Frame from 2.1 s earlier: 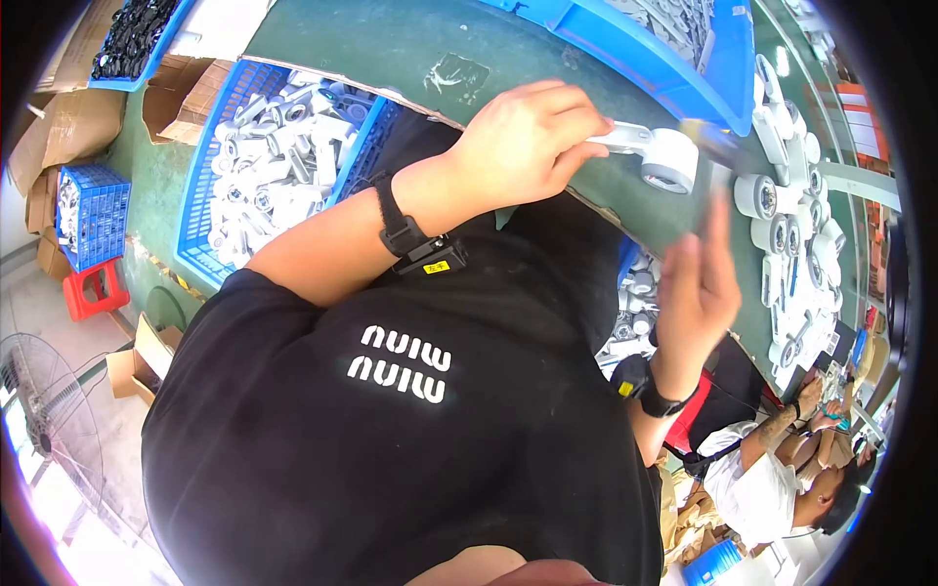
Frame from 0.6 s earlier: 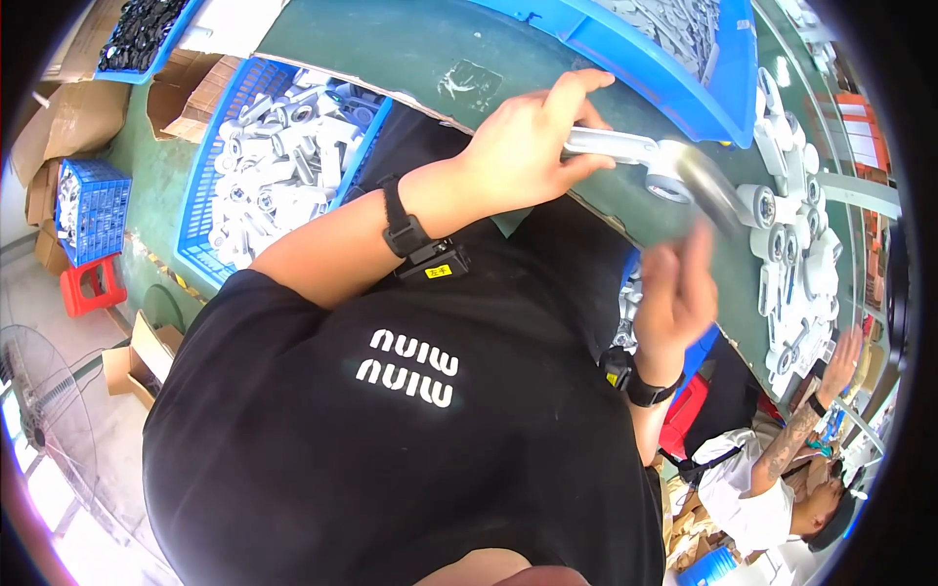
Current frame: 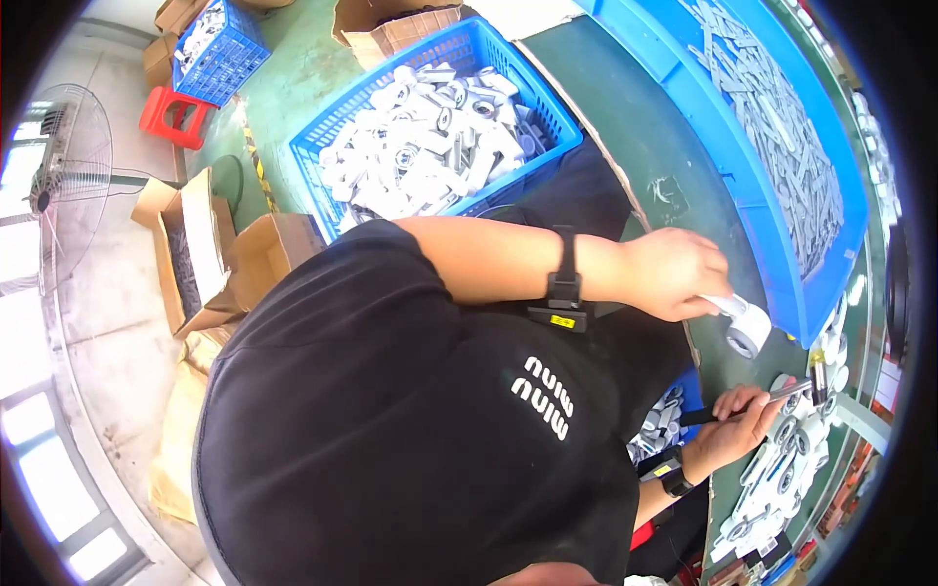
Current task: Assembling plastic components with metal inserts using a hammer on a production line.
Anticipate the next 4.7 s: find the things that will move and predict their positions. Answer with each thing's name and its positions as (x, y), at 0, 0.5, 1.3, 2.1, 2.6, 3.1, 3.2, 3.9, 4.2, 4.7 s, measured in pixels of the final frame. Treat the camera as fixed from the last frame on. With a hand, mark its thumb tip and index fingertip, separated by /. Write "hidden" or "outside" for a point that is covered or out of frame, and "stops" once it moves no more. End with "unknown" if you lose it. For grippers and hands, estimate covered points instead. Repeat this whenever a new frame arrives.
hammer with yellow and black head: (774, 398) (763, 383) (776, 411) (739, 397) (745, 394) (745, 404) (741, 409) (734, 426) (742, 417) (773, 407)
white plastic housing with round head: (737, 315) (473, 125) hidden hidden hidden hidden hidden hidden hidden hidden
white plastic housing with round head: hidden hidden (801, 409) (741, 339) (776, 341) stops
flat gray insert strip: hidden hidden hidden hidden hidden hidden hidden hidden (854, 268) (752, 369)
left hand: (704, 308)/(731, 286) (460, 104)/(461, 110) (558, 197)/(547, 177) (721, 302)/(722, 281) (790, 201)/(789, 197) (754, 126)/(754, 120) (768, 131)/(764, 127) (780, 136)/(788, 131) (849, 260)/(858, 269) (726, 332)/(750, 339)
right hand: (763, 392)/(787, 372) (745, 387)/(773, 365) (761, 421)/(787, 407) (717, 390)/(742, 370) (722, 384)/(735, 366) (730, 393)/(738, 375) (728, 394)/(737, 377) (723, 406)/(734, 392) (727, 398)/(738, 384) (753, 389)/(753, 374)

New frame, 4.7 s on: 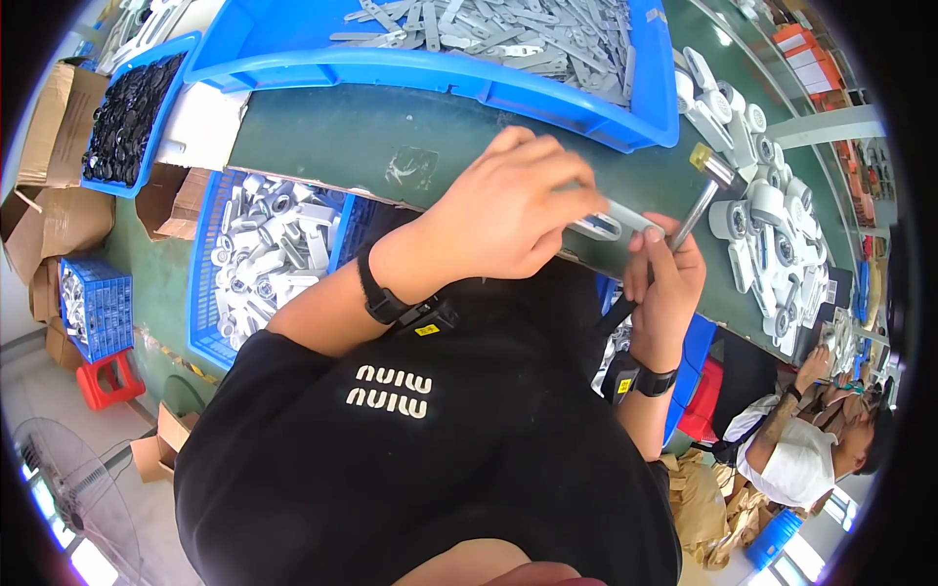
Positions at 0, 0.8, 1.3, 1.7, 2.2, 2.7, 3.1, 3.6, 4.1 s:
hammer with yellow and black head: (689, 223) (654, 206) (637, 203) (632, 197) (684, 245) (679, 299) (688, 272) (694, 264) (665, 280)
white plastic housing with round head: (589, 224) (564, 216) (573, 213) (551, 197) (557, 202) (556, 209) stops
flat gray insert strip: (627, 218) (584, 212) (585, 210) (596, 212) (598, 216) stops
left hand: (562, 218)/(588, 203) (564, 221)/(557, 198) (565, 219)/(556, 202) (571, 218)/(575, 201) (563, 217)/(568, 211) (567, 216)/(570, 212) (570, 220)/(570, 205) (584, 228)/(609, 181) (583, 226)/(607, 172)
right hand: (651, 228)/(640, 214) (615, 220)/(608, 215) (606, 217)/(605, 212) (603, 215)/(600, 213) (670, 271)/(688, 228) (657, 302)/(670, 262) (671, 295)/(694, 254) (676, 289)/(699, 245) (644, 292)/(655, 251)

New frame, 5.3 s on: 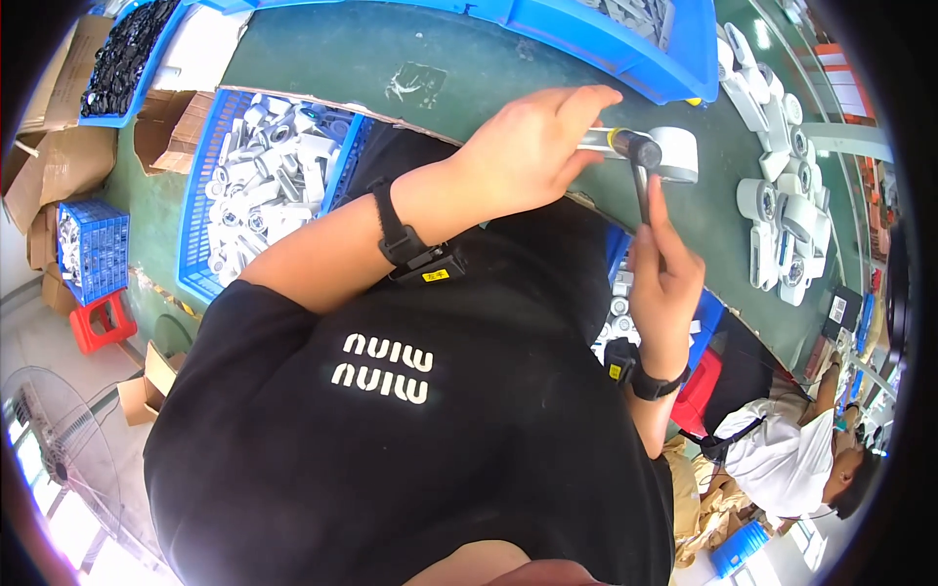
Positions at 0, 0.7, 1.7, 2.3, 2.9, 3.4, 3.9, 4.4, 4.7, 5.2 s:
hammer with yellow and black head: (642, 193) (680, 196) (665, 190) (667, 198) (647, 200) (717, 202) (711, 212) (708, 219) (708, 220) (723, 171)
white plastic housing with round head: (640, 148) (645, 147) (639, 150) (638, 150) (639, 154) (528, 95) (541, 126) (549, 125) stops
flat gray insert strip: (598, 139) (626, 143) (605, 142) (603, 143) (595, 145) hidden hidden hidden hidden hidden
left hand: (597, 154)/(615, 103) (592, 159)/(605, 141) (596, 156)/(608, 107) (597, 161)/(603, 100) (596, 164)/(611, 99) (544, 98)/(573, 47) (639, 165)/(652, 129) outside outside (629, 169)/(642, 164)
right hand: (642, 233)/(650, 183) (673, 235)/(686, 186) (667, 233)/(679, 181) (666, 235)/(676, 189) (655, 235)/(672, 186) (711, 219)/(720, 183) (708, 224)/(709, 183) (713, 231)/(686, 191) (721, 235)/(687, 194) (692, 181)/(672, 156)

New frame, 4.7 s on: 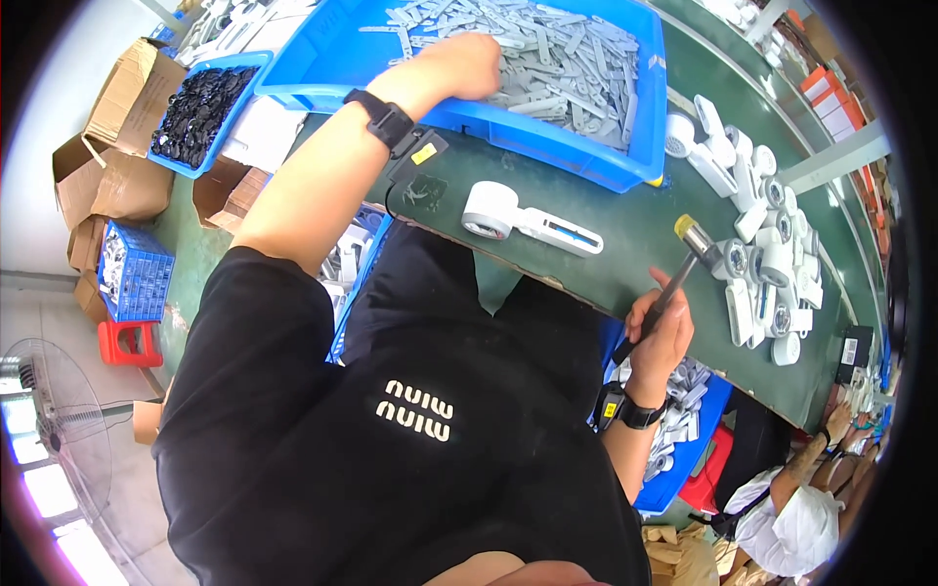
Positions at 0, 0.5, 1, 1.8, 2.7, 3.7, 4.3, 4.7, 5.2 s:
hammer with yellow and black head: (671, 287) (671, 238) (661, 233) (641, 225) (620, 225) (630, 285) (652, 291) (640, 283) (659, 291)
white plastic housing with round head: (528, 221) (528, 221) (562, 236) (568, 241) (534, 227) (533, 222) (574, 231) (571, 217) (578, 219)
flat gray insert strip: hidden (604, 237) (574, 228) (572, 234) (586, 237) (587, 241) (556, 245) (538, 219) (540, 220)
left hand: (485, 72)/(485, 70) (574, 249)/(580, 243) (552, 229)/(566, 176) (546, 240)/(538, 222) (557, 247)/(562, 239) (562, 245)/(559, 240) (539, 269)/(554, 264) (533, 238)/(540, 184) (536, 239)/(535, 190)
right hand: (682, 298)/(653, 267) (641, 252)/(627, 235) (621, 234)/(622, 233) (603, 237)/(605, 239) (596, 236)/(600, 239) (634, 317)/(641, 279) (642, 319)/(657, 284) (631, 312)/(639, 267) (621, 301)/(634, 258)

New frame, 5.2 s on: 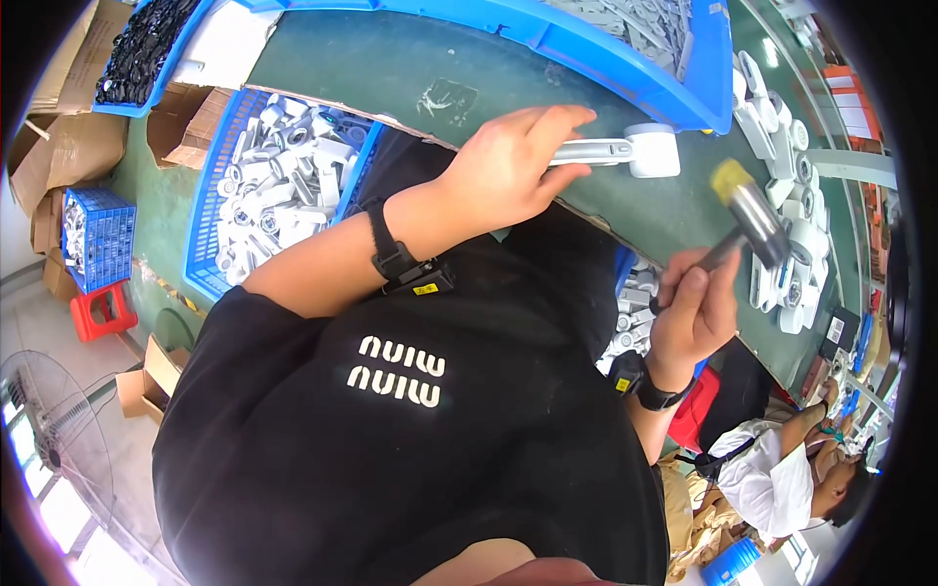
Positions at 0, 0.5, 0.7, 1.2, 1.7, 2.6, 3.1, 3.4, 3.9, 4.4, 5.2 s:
hammer with yellow and black head: (718, 255) (657, 197) (745, 244) (645, 197) (648, 224) (764, 288) (762, 285) (762, 296) (702, 191) (734, 232) (736, 221)
white plastic housing with round head: hidden hidden hidden hidden hidden hidden (756, 245) (722, 242) (614, 164) stops
left hand: (580, 170)/(590, 115) (580, 168)/(583, 151) (579, 167)/(582, 150) (578, 166)/(578, 115) (573, 169)/(564, 82) (236, 157)/(241, 148) (289, 139)/(299, 134) (345, 191)/(365, 187) (581, 11)/(587, 11) (614, 40)/(627, 42) (628, 185)/(657, 185)
right hand: (674, 255)/(698, 214) (683, 247)/(707, 201) (695, 250)/(724, 207) (660, 241)/(677, 191) (613, 239)/(623, 193) (752, 283)/(771, 279) (751, 288)/(766, 284) (743, 290)/(739, 276) (682, 208)/(673, 193) (707, 234)/(706, 210) (698, 222)/(691, 202)

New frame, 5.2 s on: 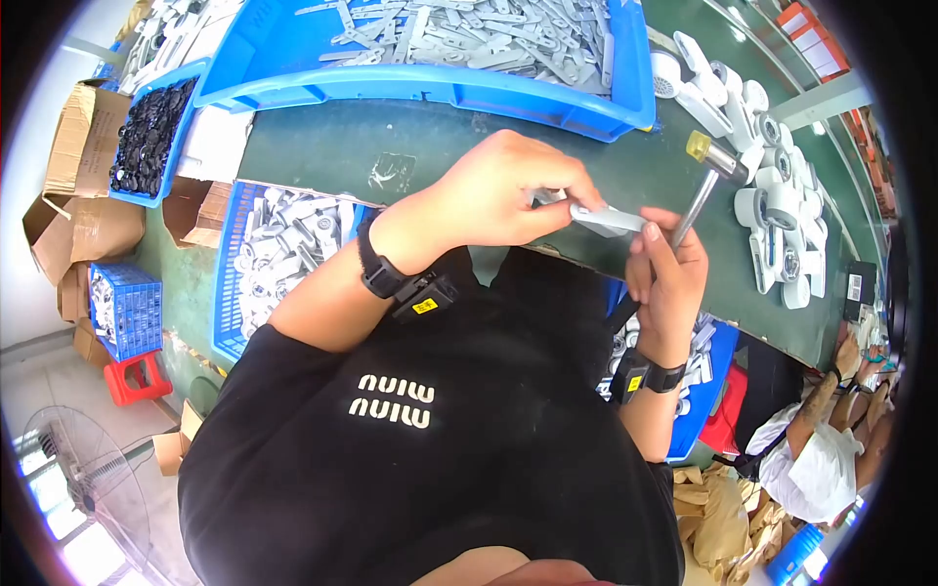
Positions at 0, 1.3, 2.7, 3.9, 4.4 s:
hammer with yellow and black head: (693, 211) (689, 210) (652, 186) (694, 270) (639, 247)
white plastic housing with round head: (586, 215) (583, 208) (550, 190) (547, 193) (582, 223)
flat gray insert strip: (610, 218) (598, 202) (606, 207) (611, 210) (569, 217)
left hand: (562, 209)/(587, 201) (562, 210)/(575, 168) (571, 212)/(578, 204) (576, 212)/(576, 205) (535, 232)/(557, 217)
right hand: (653, 224)/(643, 205) (646, 215)/(645, 206) (619, 205)/(620, 203) (666, 292)/(686, 249) (635, 277)/(643, 233)

